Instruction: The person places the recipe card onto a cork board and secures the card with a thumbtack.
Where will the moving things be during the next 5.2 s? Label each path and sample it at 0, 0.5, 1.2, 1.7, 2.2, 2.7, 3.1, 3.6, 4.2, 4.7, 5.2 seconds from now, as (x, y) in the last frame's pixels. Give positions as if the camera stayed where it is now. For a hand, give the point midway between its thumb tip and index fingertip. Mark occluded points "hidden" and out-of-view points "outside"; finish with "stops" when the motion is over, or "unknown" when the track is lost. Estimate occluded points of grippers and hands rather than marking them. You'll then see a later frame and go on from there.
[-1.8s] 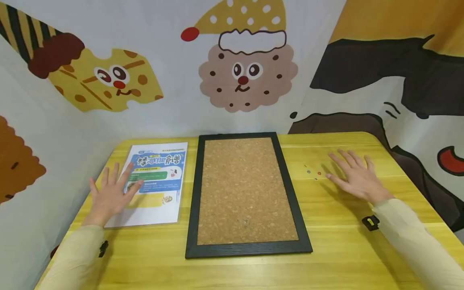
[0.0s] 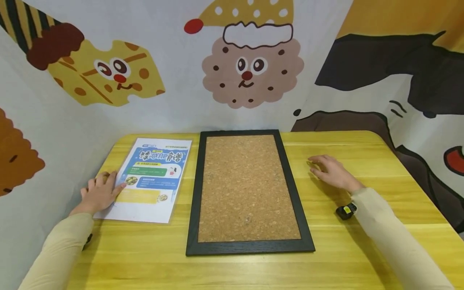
laminated recipe card: (150, 178) (151, 180) (150, 178) (150, 177) (153, 175) (150, 169) (150, 166) (144, 161) (151, 159) (149, 154) (153, 150)
left hand: (120, 177) (120, 177) (119, 178) (118, 175) (120, 167) (113, 158) (108, 160) (103, 154) (111, 157) (107, 149) (105, 141)

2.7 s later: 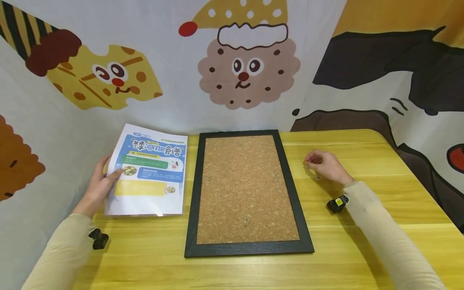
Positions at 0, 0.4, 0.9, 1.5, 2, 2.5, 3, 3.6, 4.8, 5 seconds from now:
laminated recipe card: (149, 171) (148, 169) (141, 164) (148, 161) (146, 157) (150, 152) (171, 154) (196, 165) (232, 176) (235, 177)
yellow thumbtack: (306, 164) (307, 164) (307, 165) (307, 165) (307, 164) (306, 164) (305, 161) (300, 148) (274, 127) (268, 127)
left hand: (113, 161) (107, 163) (101, 157) (109, 160) (104, 153) (102, 145) (128, 149) (157, 159) (200, 171) (203, 173)
right hand: (308, 163) (310, 164) (311, 164) (310, 164) (310, 163) (308, 164) (307, 161) (302, 148) (275, 129) (269, 129)

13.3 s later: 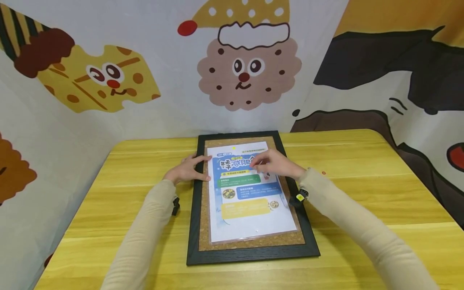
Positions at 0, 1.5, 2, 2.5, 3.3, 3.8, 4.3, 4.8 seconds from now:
pink thumbtack: (323, 172) (323, 172) (323, 172) (324, 172) (323, 173) (322, 173) (315, 169) (298, 166)
right hand: (254, 168) (308, 165) (323, 164) (327, 171) (325, 173) (325, 172) (317, 167) (298, 165)

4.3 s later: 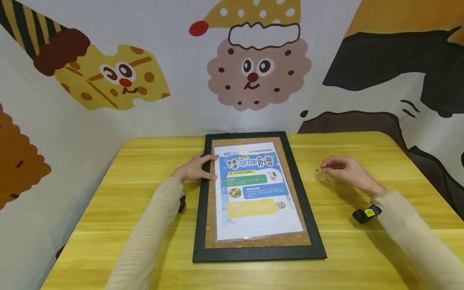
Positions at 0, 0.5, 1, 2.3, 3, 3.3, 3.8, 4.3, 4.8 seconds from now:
pink thumbtack: (323, 170) (305, 167) (286, 167) (254, 171) (237, 179) (230, 180) (219, 181) stops
right hand: (324, 169) (306, 166) (286, 166) (253, 171) (236, 180) (229, 182) (220, 184) stops

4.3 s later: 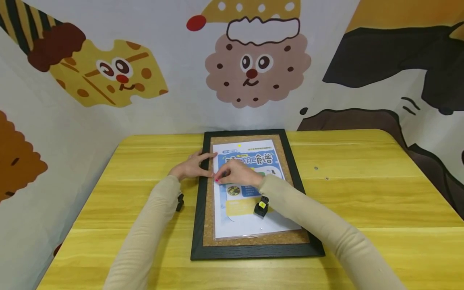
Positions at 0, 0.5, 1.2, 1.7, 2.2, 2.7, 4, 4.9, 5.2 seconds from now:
right hand: (216, 183) (215, 183) (216, 181) (217, 182) (217, 183) (217, 183) (234, 176) (264, 172) (275, 171)

